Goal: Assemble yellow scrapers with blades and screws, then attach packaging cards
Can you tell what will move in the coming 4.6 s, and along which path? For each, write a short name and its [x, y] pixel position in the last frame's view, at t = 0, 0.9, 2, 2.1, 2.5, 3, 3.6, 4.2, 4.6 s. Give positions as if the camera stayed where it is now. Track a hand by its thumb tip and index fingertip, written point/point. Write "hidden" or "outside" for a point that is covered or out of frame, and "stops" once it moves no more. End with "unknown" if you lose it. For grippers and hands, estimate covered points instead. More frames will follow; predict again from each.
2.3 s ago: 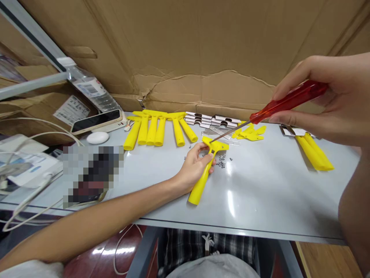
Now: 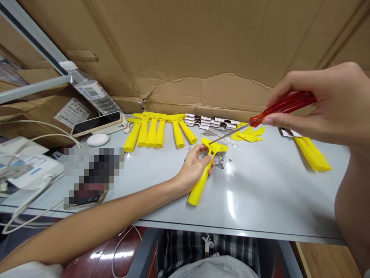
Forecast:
right hand: [265, 124]/[271, 112] [273, 124]/[273, 106] [270, 119]/[275, 109] [268, 119]/[275, 112] [267, 120]/[272, 115] [270, 123]/[269, 114] [270, 129]/[269, 116] [263, 126]/[271, 115] [270, 123]/[272, 110]

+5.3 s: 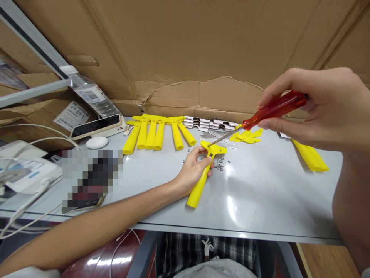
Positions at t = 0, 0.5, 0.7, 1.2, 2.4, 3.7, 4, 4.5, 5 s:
red-handled screwdriver: [260, 117] [262, 118] [262, 119] [262, 117] [257, 153] [263, 155] stops
yellow scraper with blade: [203, 175] [203, 175] [203, 175] [203, 175] [205, 172] [211, 172] [216, 168] [227, 172] [226, 170]
left hand: [216, 157]/[211, 152] [215, 158]/[210, 152] [215, 158]/[210, 152] [216, 158]/[211, 152] [215, 157]/[213, 149] [222, 157]/[219, 154] [222, 164]/[222, 157] [203, 119]/[194, 117] [199, 115]/[191, 108]
right hand: [265, 126]/[265, 111] [258, 126]/[262, 116] [256, 126]/[259, 116] [253, 119]/[254, 105] [263, 157]/[259, 154] [233, 155]/[231, 147] [238, 150]/[237, 145] [244, 149]/[241, 145] [246, 147]/[242, 143]

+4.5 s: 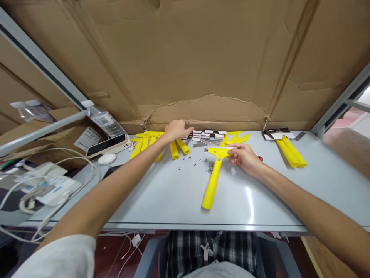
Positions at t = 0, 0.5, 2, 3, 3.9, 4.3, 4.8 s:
yellow scraper with blade: [214, 175] [214, 173] [238, 130] [224, 138] [199, 174] [207, 170] [219, 191]
black and white packaging card: [190, 133] [190, 127] [206, 145] [196, 148] [206, 158] [217, 143] [212, 160]
left hand: [194, 131]/[188, 130] [191, 128]/[184, 122] [193, 148]/[191, 143] [201, 152]/[202, 158] [211, 164]/[207, 178] [216, 172]/[215, 178] [206, 162]/[204, 165]
right hand: [227, 153]/[226, 150] [228, 151]/[227, 148] [255, 132]/[259, 131] [238, 138]/[241, 134] [211, 172]/[211, 168] [225, 147]/[225, 149] [220, 159]/[223, 159]

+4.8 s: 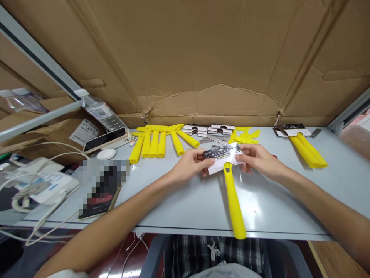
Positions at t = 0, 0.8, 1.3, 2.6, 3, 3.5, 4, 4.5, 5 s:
yellow scraper with blade: [232, 192] [228, 204] [233, 202] [233, 202] [238, 201] [282, 193] [305, 150] [301, 149] [298, 149]
black and white packaging card: [223, 158] [220, 168] [222, 169] [222, 169] [222, 171] [257, 157] [287, 132] [285, 132] [285, 129]
left hand: [218, 160]/[215, 163] [213, 169]/[209, 164] [197, 196]/[196, 178] [198, 189]/[196, 173] [198, 191]/[195, 174] stops
right hand: [233, 158]/[234, 157] [232, 178]/[225, 170] [249, 198]/[244, 173] [230, 187]/[237, 172] [225, 183]/[224, 174] [266, 176]/[258, 161] [294, 135]/[296, 127] [283, 140]/[290, 128] [280, 135]/[287, 129]

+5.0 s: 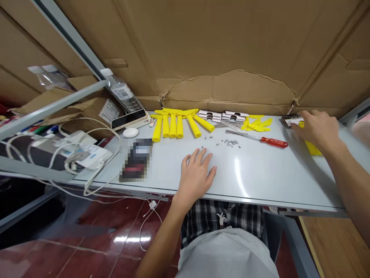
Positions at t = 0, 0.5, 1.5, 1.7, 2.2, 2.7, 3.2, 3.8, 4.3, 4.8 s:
yellow scraper handle: [193, 124] [196, 126] [252, 161] [249, 163] [239, 169] [240, 176] [243, 181] stops
small yellow clamp plate: hidden [265, 129] [241, 136] [240, 137] [237, 141] [241, 149] [244, 153] stops
left hand: [213, 166]/[212, 155] [201, 120]/[193, 117] [246, 152]/[233, 131] [242, 142]/[229, 131] [243, 145]/[240, 148] [248, 156]/[245, 156] [252, 161]/[248, 161] [252, 160]/[249, 158] stops
right hand: [291, 124]/[299, 118] [260, 125]/[262, 125] [247, 138]/[243, 137] [246, 139]/[245, 140] [241, 147]/[241, 150] [248, 140]/[248, 145] [249, 143]/[244, 143] [259, 131]/[256, 132] [256, 133]/[253, 133] [252, 137]/[251, 140]

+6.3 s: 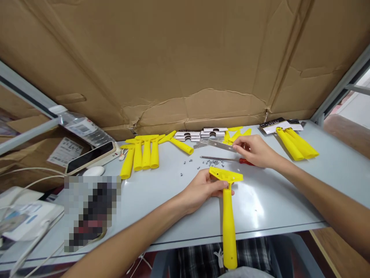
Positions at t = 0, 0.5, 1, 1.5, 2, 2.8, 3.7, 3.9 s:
yellow scraper handle: [228, 215] [226, 208] [226, 209] [225, 208] [221, 215] [224, 210] stops
small yellow clamp plate: [226, 175] [222, 171] [222, 171] [221, 170] [223, 175] [215, 171] [220, 173] [220, 173]
metal scraper blade: [222, 146] [217, 157] [217, 156] [222, 157] [230, 172] [223, 169] stops
left hand: [233, 184]/[232, 180] [228, 179]/[229, 174] [228, 178]/[230, 173] [225, 174]/[228, 172] [228, 175]/[226, 173] [227, 174]/[220, 169] [231, 181]/[228, 171] [230, 181]/[228, 172]
right hand: [234, 147]/[233, 152] [228, 158]/[231, 162] [228, 158]/[229, 160] [234, 149]/[230, 151] [233, 158]/[228, 152] [225, 175]/[225, 162] [226, 168]/[224, 163] [226, 168]/[225, 163]

